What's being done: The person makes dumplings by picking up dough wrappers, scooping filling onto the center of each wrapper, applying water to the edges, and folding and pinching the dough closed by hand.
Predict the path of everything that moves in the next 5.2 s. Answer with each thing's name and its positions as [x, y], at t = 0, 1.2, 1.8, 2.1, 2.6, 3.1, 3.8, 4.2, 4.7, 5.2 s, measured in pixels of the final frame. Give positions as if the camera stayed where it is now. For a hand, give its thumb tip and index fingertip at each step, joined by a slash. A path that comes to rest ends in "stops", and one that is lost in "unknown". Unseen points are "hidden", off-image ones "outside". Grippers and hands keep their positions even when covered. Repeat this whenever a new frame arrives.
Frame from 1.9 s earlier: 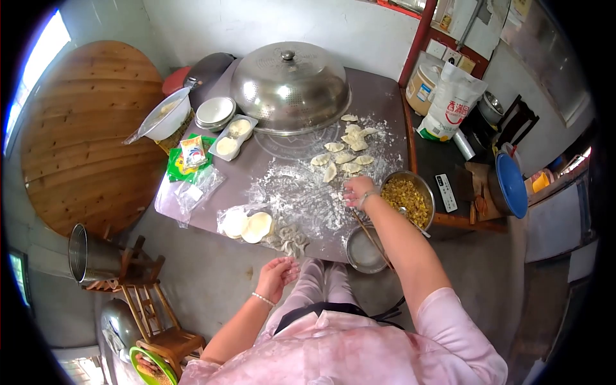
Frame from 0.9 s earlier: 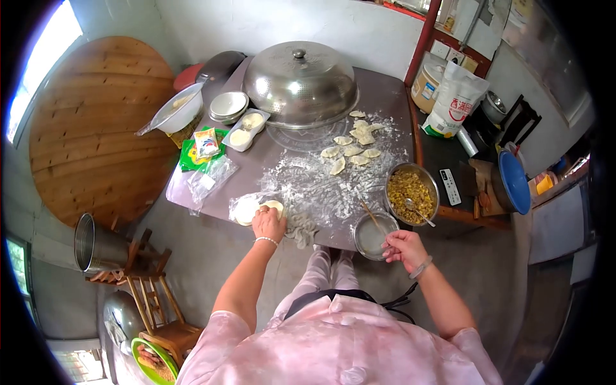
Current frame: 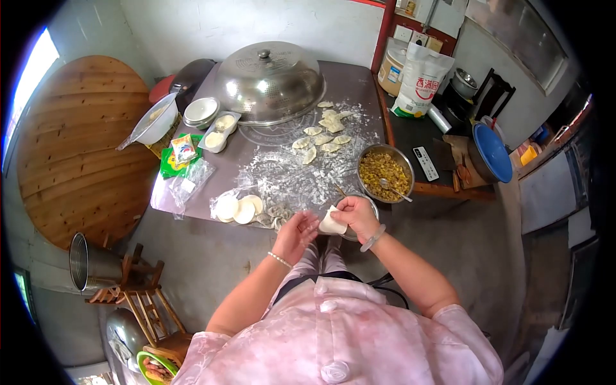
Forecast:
round dough wrapper: [332, 222] [308, 237] [311, 238] [312, 237] [312, 237] [312, 236] [305, 236] [306, 238] stops
wooden chopstick: [342, 192] [352, 204] [366, 216] [356, 200] [364, 210] stops
metal spoon: [394, 190] [394, 190] [394, 190] [394, 190] [390, 183] [394, 187] [386, 189] [405, 171] [390, 178] [401, 167]
left hand: [299, 211]/[311, 214] [284, 218]/[315, 216] [289, 216]/[318, 215] [291, 215]/[320, 214] [290, 215]/[319, 215] [292, 214]/[319, 213] [286, 214]/[312, 213] [286, 217]/[311, 217] unknown
right hand: [332, 212]/[334, 210] [364, 216]/[362, 212] [383, 223]/[379, 222] [367, 214]/[366, 211] [394, 189]/[398, 186] [405, 193]/[408, 195] [384, 197]/[383, 198] [412, 179]/[411, 178] [391, 185]/[390, 187] [409, 170]/[409, 171]

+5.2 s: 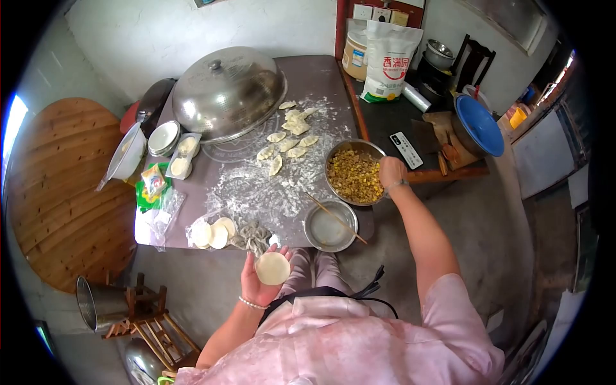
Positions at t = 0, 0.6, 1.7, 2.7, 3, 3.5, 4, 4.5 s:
round dough wrapper: [272, 269] hidden [279, 269] [294, 223] [300, 219] [302, 224] [290, 238] [277, 263]
metal spoon: [376, 162] [353, 186] [361, 196] [343, 204] [319, 224] [310, 235] [375, 197] [349, 204]
right hand: [384, 165]/[385, 167] [362, 194]/[359, 192] [369, 198]/[367, 202] [370, 206]/[367, 210] [343, 228]/[341, 227] [344, 247]/[341, 239] [385, 206]/[384, 207] [341, 220]/[347, 217]

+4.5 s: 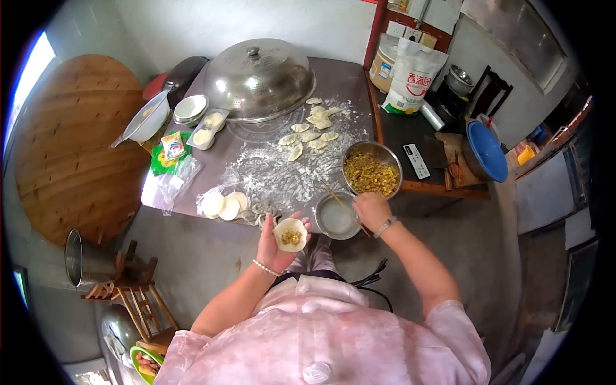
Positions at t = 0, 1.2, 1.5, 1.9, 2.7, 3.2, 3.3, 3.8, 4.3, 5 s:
round dough wrapper: [290, 235] [295, 235] [301, 233] [302, 231] [303, 236] [295, 229] [294, 227] [293, 224] [297, 225] [304, 232]
wooden chopstick: [346, 210] [355, 216] [342, 229] [328, 228] [331, 220] [352, 216] [353, 213] [334, 233] [320, 245] [322, 229]
metal spoon: [364, 191] [363, 211] stops
left hand: [268, 214]/[299, 213] [267, 214]/[304, 211] [276, 211]/[311, 210] [275, 210]/[311, 209] [274, 213]/[314, 216] [265, 210]/[304, 207] [265, 210]/[302, 206] [262, 207]/[299, 204] [265, 206]/[304, 203] [270, 208]/[316, 212]
right hand: [353, 207]/[358, 206] [372, 226]/[364, 218] [362, 245]/[354, 233] [351, 248]/[341, 234] [354, 231]/[344, 223] [367, 222]/[362, 219] [371, 219]/[364, 214] [358, 246]/[348, 236] [351, 253]/[337, 245] [358, 237]/[342, 229]

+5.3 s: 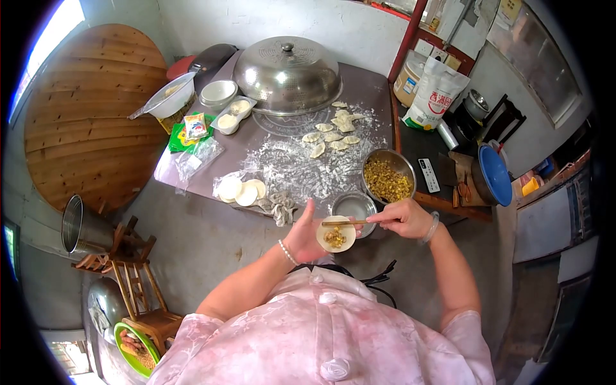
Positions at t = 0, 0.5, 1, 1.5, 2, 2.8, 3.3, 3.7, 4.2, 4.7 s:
round dough wrapper: [336, 234] [340, 242] [334, 238] [326, 227] [322, 221] [324, 227] [328, 229] [333, 232] [337, 235] [346, 237]
wooden chopstick: [349, 222] [351, 230] [358, 215] [353, 199] stops
left hand: [306, 196]/[355, 217] [315, 202]/[361, 229] [311, 201]/[355, 224] [302, 197]/[341, 205] [296, 196]/[334, 199] [303, 202]/[337, 205] [311, 206]/[341, 208] [327, 217]/[343, 213] [343, 247]/[352, 229] [343, 243]/[355, 230]
right hand: [385, 225]/[370, 220] [387, 228]/[371, 224] [388, 217]/[376, 211] [358, 209]/[355, 195] [366, 212]/[366, 202] [353, 245]/[348, 240] [346, 243]/[345, 240] [346, 237]/[349, 234] [349, 231]/[351, 230] [353, 239]/[355, 226]

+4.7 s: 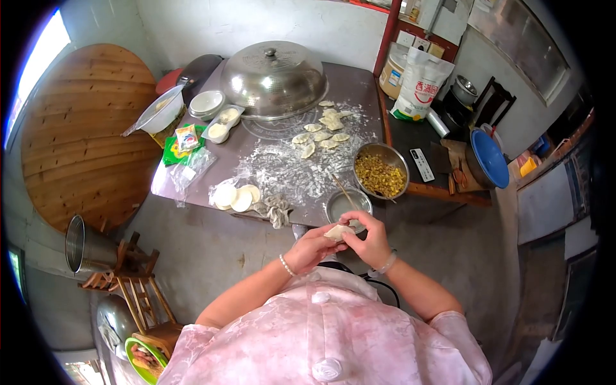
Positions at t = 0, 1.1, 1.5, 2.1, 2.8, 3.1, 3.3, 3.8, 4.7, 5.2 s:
round dough wrapper: [338, 232] [347, 226] [350, 228] [338, 252] hidden hidden hidden hidden hidden hidden
round dough wrapper: [242, 199] [242, 199] [242, 199] [242, 199] [242, 199] [243, 195] [244, 194] [286, 200] [323, 224] [324, 225]
round dough wrapper: hidden hidden hidden hidden hidden hidden hidden [288, 202] [328, 226] [329, 228]
left hand: [336, 238]/[348, 225] [340, 240]/[342, 218] [336, 236]/[336, 229] [333, 233]/[334, 229] [259, 222]/[259, 223] [242, 210]/[239, 202] [242, 205]/[240, 203] [275, 200]/[277, 199] [314, 220]/[320, 222] [319, 224]/[324, 226]
right hand: [345, 233]/[346, 220] [357, 225]/[353, 222] [357, 228]/[354, 223] [352, 227]/[345, 225] [376, 223]/[372, 223] [370, 225]/[366, 225] [369, 220]/[366, 221] [323, 216]/[323, 201] [322, 236]/[319, 214] [322, 237]/[320, 216]

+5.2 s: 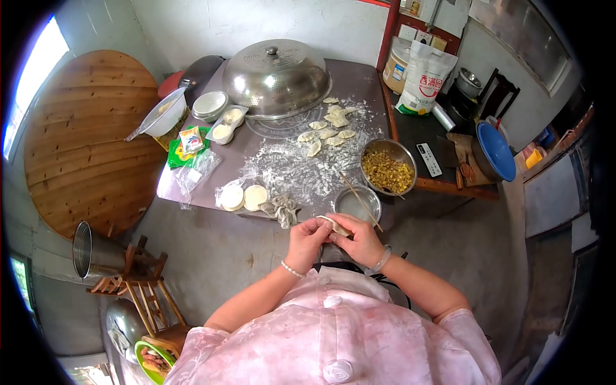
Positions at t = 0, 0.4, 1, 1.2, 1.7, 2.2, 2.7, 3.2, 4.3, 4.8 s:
round dough wrapper: [333, 225] [329, 216] [332, 223] [321, 223] [256, 198] [250, 197] stops
round dough wrapper: [338, 228] [336, 218] [342, 228] [345, 220] [345, 225] [339, 217] [313, 225] [323, 222] [313, 222] [310, 224]
left hand: [328, 224]/[333, 226] [333, 223]/[336, 224] [328, 226]/[330, 223] [302, 222]/[306, 223] [241, 198]/[242, 200] [292, 214]/[303, 216] [305, 212]/[320, 204] [309, 206]/[328, 203] [299, 204]/[320, 200] [298, 209]/[315, 204]
right hand: [331, 237]/[329, 216] [336, 226]/[326, 215] [348, 215]/[335, 214] [354, 207]/[343, 208] [345, 223]/[342, 217] [341, 216]/[335, 207] [377, 199]/[376, 196] [338, 230]/[329, 220] [368, 200]/[366, 201] [406, 181]/[413, 176]

